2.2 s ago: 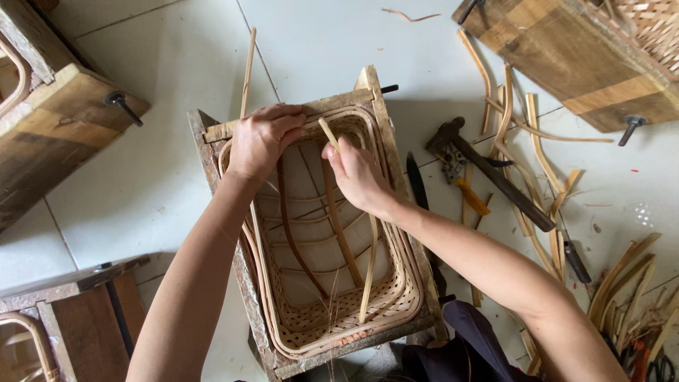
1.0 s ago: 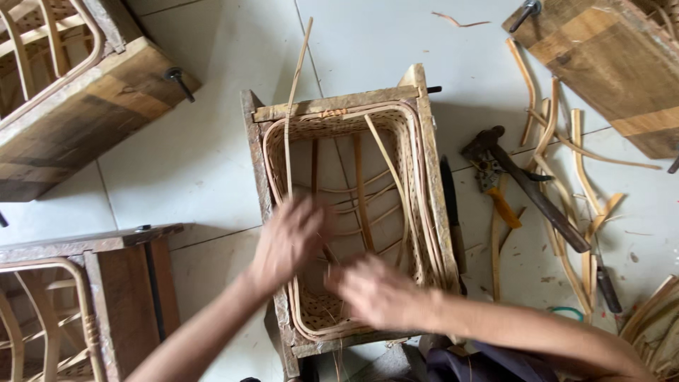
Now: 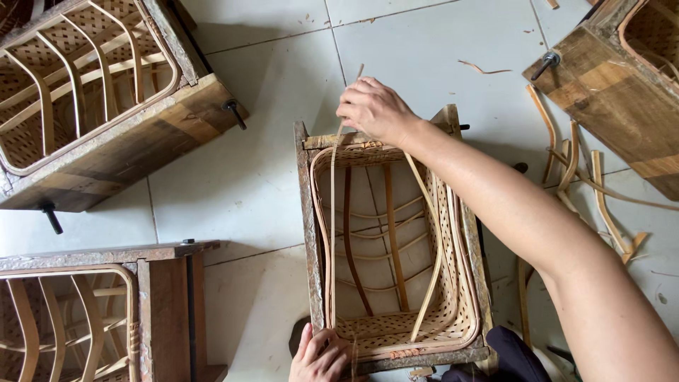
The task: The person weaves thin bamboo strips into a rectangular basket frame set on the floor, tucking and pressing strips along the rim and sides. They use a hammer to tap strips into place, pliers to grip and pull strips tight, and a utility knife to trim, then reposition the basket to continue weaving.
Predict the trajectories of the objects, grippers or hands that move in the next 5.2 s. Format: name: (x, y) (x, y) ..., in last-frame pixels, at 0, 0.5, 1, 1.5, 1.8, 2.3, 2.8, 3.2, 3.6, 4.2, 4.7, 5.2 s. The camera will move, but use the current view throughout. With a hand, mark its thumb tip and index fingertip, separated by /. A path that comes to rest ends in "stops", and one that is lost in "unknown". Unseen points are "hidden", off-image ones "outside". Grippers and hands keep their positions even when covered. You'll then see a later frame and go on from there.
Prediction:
long thin bamboo rim strip: (333, 223) (338, 221) (332, 200) (322, 230) (324, 235) (325, 233) (322, 238) (317, 237) (304, 225) (294, 230) (296, 239) (298, 241)
left hand: (347, 366)/(347, 347) (363, 375)/(350, 348) (355, 251)/(317, 205) (319, 180)/(285, 146) (321, 182)/(289, 143) (322, 180)/(291, 142) (319, 181)/(287, 141) (312, 178)/(283, 139) (300, 174)/(274, 135) (289, 184)/(266, 148) (295, 189)/(268, 152) (292, 191)/(269, 155)
right hand: (342, 122)/(338, 111) (384, 162)/(378, 153) (371, 158)/(365, 152) (355, 158)/(349, 155) (353, 162)/(349, 159) (326, 270)/(323, 265) (321, 272)/(329, 282) (353, 369)/(342, 346) (445, 363)/(430, 310) (391, 196)/(388, 173) (373, 159)/(377, 153) (373, 160)/(378, 155)

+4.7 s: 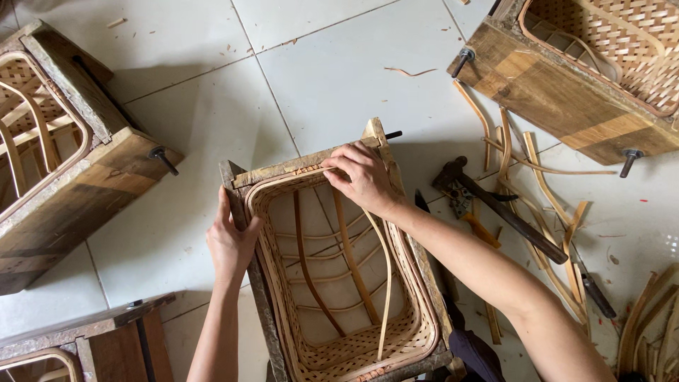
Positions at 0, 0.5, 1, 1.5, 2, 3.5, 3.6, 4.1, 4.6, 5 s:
long thin bamboo rim strip: (267, 265) (268, 268) (281, 277) (274, 275) (227, 224) (284, 276) (284, 278) (283, 277) (281, 271) (282, 270)
yellow-handled pruning shears: (464, 208) (464, 208) (464, 208) (464, 208) (464, 208) (346, 212) (345, 213) (342, 211) (342, 201) (341, 202)
left hand: (254, 217)/(220, 185) (252, 219)/(222, 187) (292, 196)/(279, 165) (304, 181)/(301, 168) (286, 178)/(281, 170) (322, 169)/(318, 161) (322, 169)/(318, 161) (322, 167)/(318, 162) (316, 165)/(314, 160) (314, 166)/(312, 159)
right hand: (326, 173)/(329, 167) (327, 174)/(330, 169) (327, 172)/(329, 165) (313, 174)/(316, 166) (421, 183)/(422, 187) (340, 231)/(352, 222) (339, 230)/(349, 218) (336, 227)/(351, 229) (327, 214)/(349, 193) (329, 212)/(345, 216)

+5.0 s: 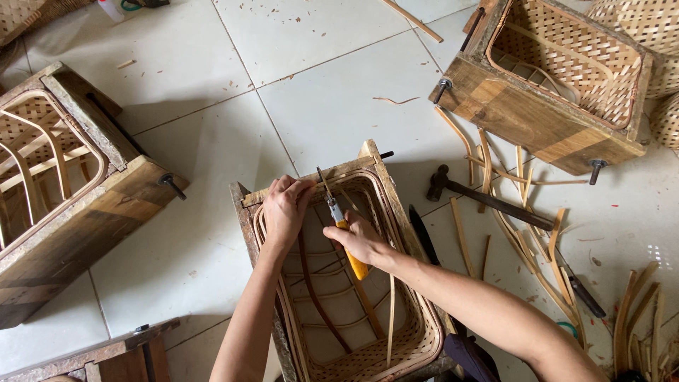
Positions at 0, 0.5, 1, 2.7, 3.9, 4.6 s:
long thin bamboo rim strip: (283, 292) (285, 292) (280, 293) (275, 297) (269, 298) (264, 291)
yellow-handled pruning shears: (339, 220) (342, 224) (432, 170) (437, 200) stops
left hand: (311, 188)/(309, 182) (313, 191)/(311, 183) (311, 195)/(318, 185) (299, 198)/(309, 194) (315, 216)/(314, 204) (312, 216)/(309, 203)
right hand: (327, 232)/(343, 236) (330, 236)/(342, 244) (412, 177)/(423, 186) (339, 189)/(337, 186) (334, 192)/(332, 199) (324, 202)/(314, 203)

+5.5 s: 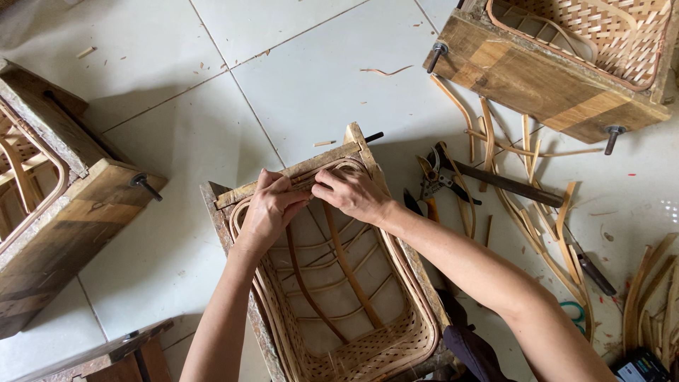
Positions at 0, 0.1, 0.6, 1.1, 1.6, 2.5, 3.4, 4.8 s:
long thin bamboo rim strip: (265, 286) (266, 287) (265, 287) (266, 288) (268, 288) (284, 297) (266, 303) (273, 297)
dark wooden-handled hammer: (496, 181) (496, 181) (496, 181) (496, 181) (496, 181) (496, 181) (496, 181) (429, 338)
left hand: (305, 207)/(308, 193) (305, 206)/(307, 194) (310, 205)/(306, 193) (309, 206)/(307, 193) (309, 201)/(308, 192) (324, 195)/(319, 189) (307, 199)/(302, 192) (313, 190)/(306, 184)
right hand: (326, 185)/(318, 189) (326, 185)/(317, 188) (325, 184)/(317, 187) (327, 182)/(318, 186) (321, 182)/(317, 183) (372, 319)/(378, 310) (413, 166)/(409, 159) (433, 348)/(439, 342)

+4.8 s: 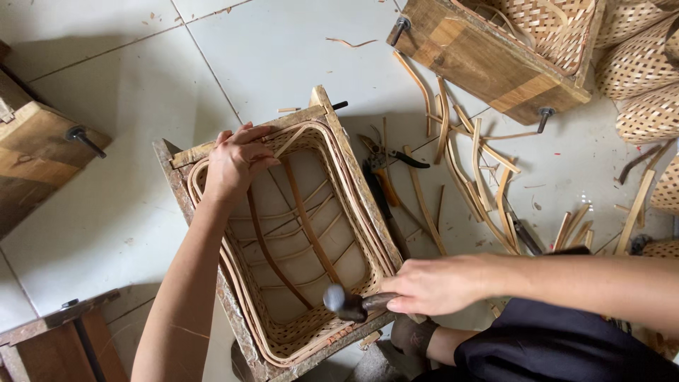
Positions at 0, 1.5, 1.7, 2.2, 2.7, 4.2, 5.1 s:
long thin bamboo rim strip: (233, 271) (251, 271) (243, 265) (236, 262) (233, 259) (239, 255) (233, 264)
dark wooden-handled hammer: (387, 300) (349, 333) (340, 338) (433, 163) (427, 168) (435, 175) (435, 175)
left hand: (276, 163)/(269, 156) (288, 157)/(281, 150) (283, 161)/(278, 153) (277, 164)/(270, 157) (277, 164)/(271, 157) (281, 168)/(272, 162) (271, 172)/(270, 163)
right hand: (391, 306)/(397, 302) (344, 344)/(337, 332) (333, 343)/(324, 323) (418, 151)/(427, 123) (434, 165)/(427, 131) (230, 253)/(223, 253) (293, 154)/(288, 152)

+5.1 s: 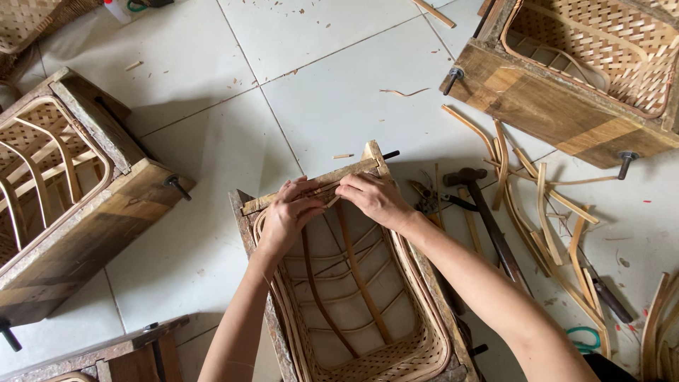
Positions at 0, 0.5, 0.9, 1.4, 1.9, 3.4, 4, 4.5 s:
long thin bamboo rim strip: (282, 297) (279, 296) (264, 293) (267, 297) (276, 289) (267, 300) (256, 303) (255, 302)
yellow-handled pruning shears: (429, 202) (429, 202) (429, 202) (428, 211) (467, 147) (326, 236) stops
left hand: (322, 211)/(322, 202) (312, 198)/(314, 193) (301, 198)/(301, 191) (303, 197)/(302, 189) (309, 194)/(309, 187) (302, 198)/(300, 190) (291, 202)/(290, 196) (290, 201)/(288, 195)
right hand: (343, 193)/(339, 190) (340, 188)/(336, 191) (415, 178)/(417, 166) (415, 221)/(438, 191) (444, 158)/(459, 139) (313, 248)/(322, 225) (301, 248)/(313, 219) (300, 243)/(310, 229)

